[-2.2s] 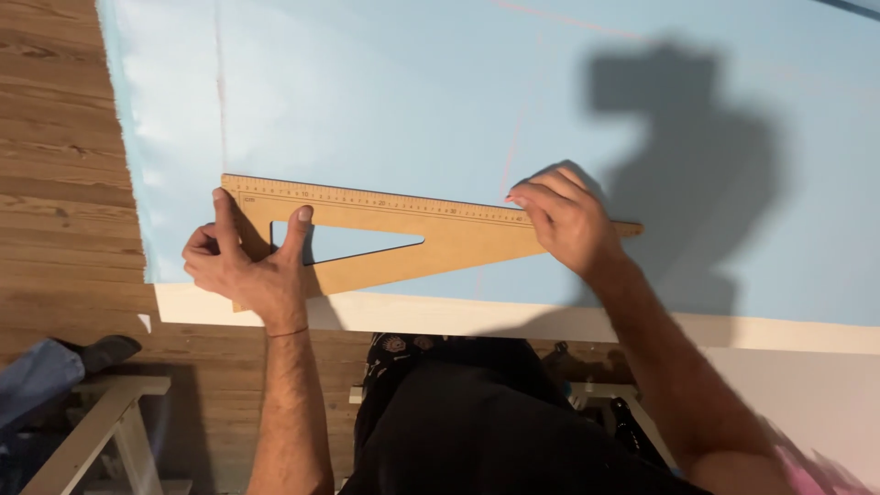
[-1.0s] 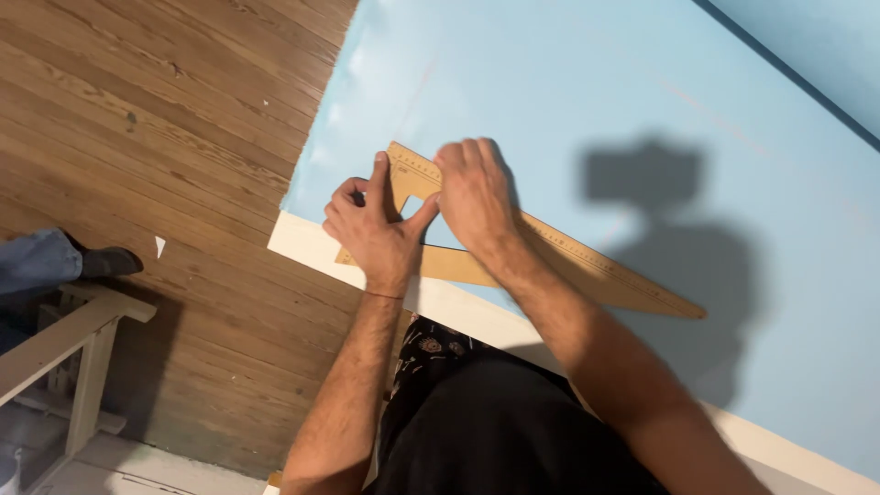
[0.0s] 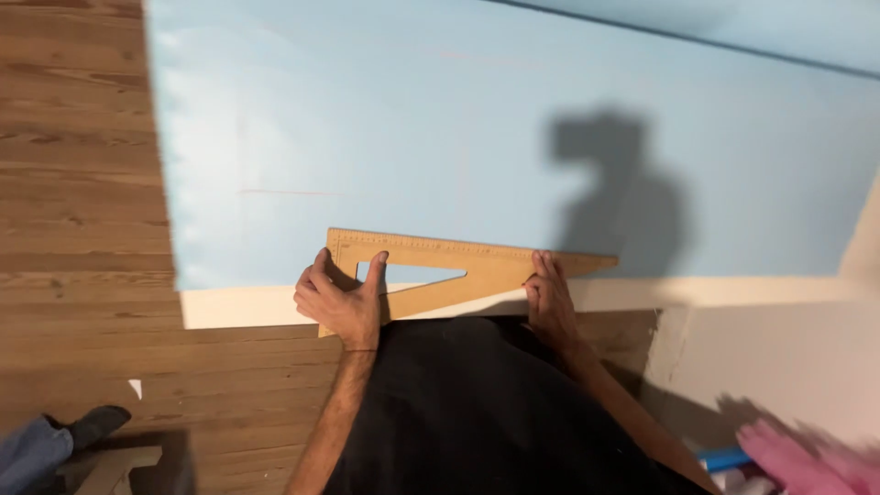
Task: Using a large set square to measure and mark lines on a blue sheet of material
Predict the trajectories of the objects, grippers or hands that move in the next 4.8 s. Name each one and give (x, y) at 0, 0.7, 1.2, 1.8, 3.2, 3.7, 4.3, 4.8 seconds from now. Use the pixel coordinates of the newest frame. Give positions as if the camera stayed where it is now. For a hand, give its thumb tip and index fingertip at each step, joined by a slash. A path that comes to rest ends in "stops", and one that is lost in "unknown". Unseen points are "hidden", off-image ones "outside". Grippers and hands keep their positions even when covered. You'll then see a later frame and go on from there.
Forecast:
large wooden set square: (473, 269) (607, 235) (606, 230) (603, 229) (605, 217) (622, 222) (620, 221) (615, 233)
small red tailor's chalk: hidden (637, 247) (639, 242) (635, 214) (588, 181) hidden hidden hidden
left hand: (387, 259)/(327, 255) (538, 236)/(502, 228) (535, 232)/(503, 224) (528, 230)/(498, 225) (551, 221)/(518, 216) (552, 222)/(519, 217) (543, 223)/(511, 220) (541, 234)/(524, 228)
right hand: (526, 290)/(529, 288) (639, 248)/(638, 249) (642, 244)/(638, 245) (638, 216)/(638, 214) (589, 180)/(587, 179) (550, 196)/(547, 194) (645, 203)/(637, 204) (705, 240)/(700, 241)

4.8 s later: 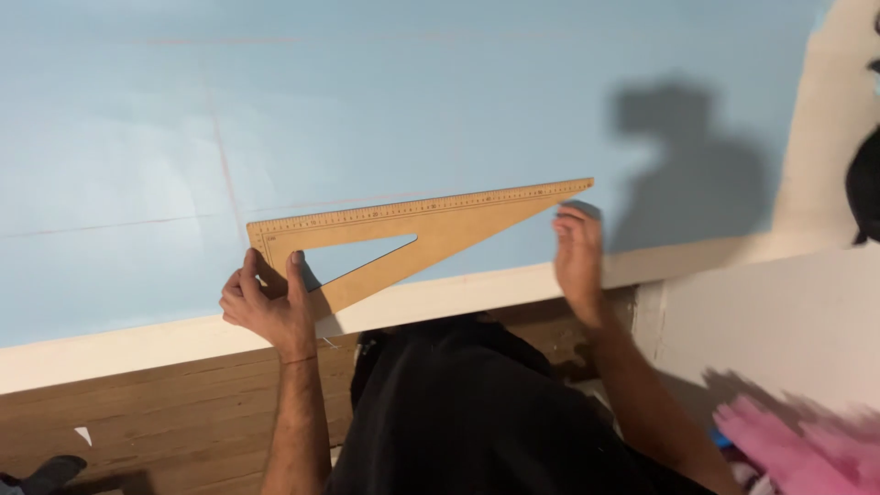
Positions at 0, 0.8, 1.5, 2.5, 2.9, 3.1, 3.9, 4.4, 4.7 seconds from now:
large wooden set square: (425, 230) (622, 192) (625, 178) (625, 179) (627, 178) (625, 178) (622, 178) (625, 177) (631, 175)
left hand: (298, 253)/(254, 252) (513, 217)/(488, 208) (511, 213)/(494, 197) (516, 210)/(498, 193) (518, 207)/(499, 191) (515, 208)/(497, 192) (510, 210)/(490, 196) (508, 215)/(491, 199) (517, 209)/(499, 192)
right hand: (557, 217)/(554, 219) (689, 193)/(685, 195) (694, 179)/(688, 182) (675, 141)/(674, 135) (674, 145)/(670, 142) (672, 144)/(666, 143) (665, 148)/(664, 150) (670, 147)/(666, 148) (673, 146)/(669, 148)

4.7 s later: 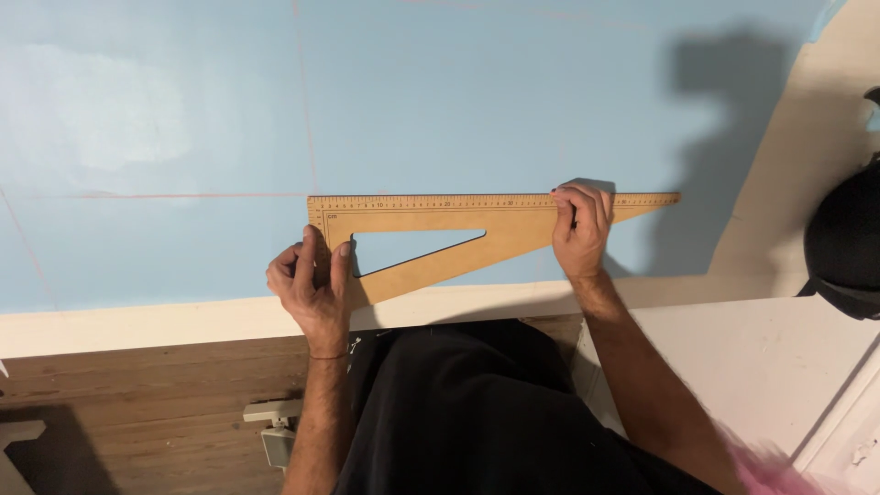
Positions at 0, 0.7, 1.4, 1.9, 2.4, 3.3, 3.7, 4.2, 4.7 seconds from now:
large wooden set square: (495, 226) (495, 223) (494, 224) (481, 233) (457, 241) (454, 251) (481, 250) (526, 266) (631, 288)
left hand: (344, 248)/(310, 229) (344, 247)/(311, 229) (343, 247)/(309, 230) (333, 250)/(298, 232) (317, 257)/(282, 240) (309, 264)/(273, 247) (323, 269)/(292, 251) (366, 294)/(334, 280) (480, 311)/(456, 295)
right hand: (561, 193)/(557, 193) (563, 189)/(560, 189) (561, 191)/(557, 192) (500, 197)/(494, 197) (457, 206)/(453, 200) (351, 213)/(338, 210) (312, 225)/(292, 218) (636, 249)/(630, 243) (746, 289)/(743, 287)

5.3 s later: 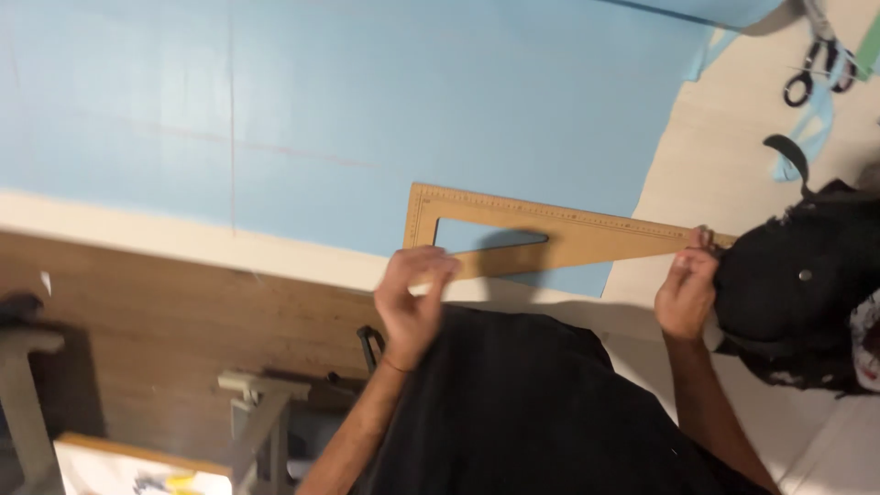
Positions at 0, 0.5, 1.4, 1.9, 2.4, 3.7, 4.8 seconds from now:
large wooden set square: (557, 235) (615, 284) (571, 251) (586, 238) (584, 227) (593, 217) (594, 219)
left hand: (455, 261)/(450, 265) (606, 376)/(624, 403) (480, 276)/(451, 229) (506, 287)/(463, 224) (509, 274)/(467, 210) (515, 262)/(479, 200) (512, 263)/(480, 208)
right hand: (679, 258)/(682, 254) (695, 428)/(690, 422) (644, 283)/(644, 281) (657, 276)/(659, 275) (660, 264)/(662, 265) (661, 269)/(662, 271) (653, 272)/(653, 280)

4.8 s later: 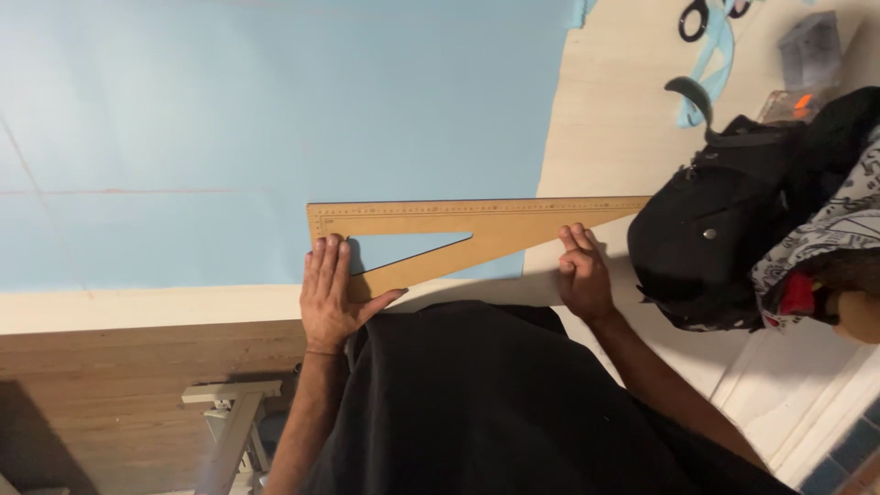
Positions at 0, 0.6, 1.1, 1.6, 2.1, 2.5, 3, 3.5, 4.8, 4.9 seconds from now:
large wooden set square: (481, 228) (481, 231) (479, 227) (480, 226) (482, 227) (482, 230) (433, 237) (457, 254) (422, 331) (466, 296)
left hand: (403, 294)/(347, 245) (403, 290)/(348, 241) (404, 291)/(348, 238) (404, 290)/(348, 239) (402, 289)/(349, 242) (400, 292)/(348, 245) (385, 301)/(331, 254) (366, 315)/(331, 275) (192, 452)/(236, 486) (231, 411)/(260, 417)
right hand: (561, 262)/(564, 266) (561, 257)/(565, 263) (563, 255)/(564, 259) (564, 258)/(565, 260) (567, 243)/(568, 244) (532, 200)/(530, 193) (439, 211)/(433, 205) (291, 232)/(281, 223) (694, 337)/(693, 328) (687, 319)/(692, 314)

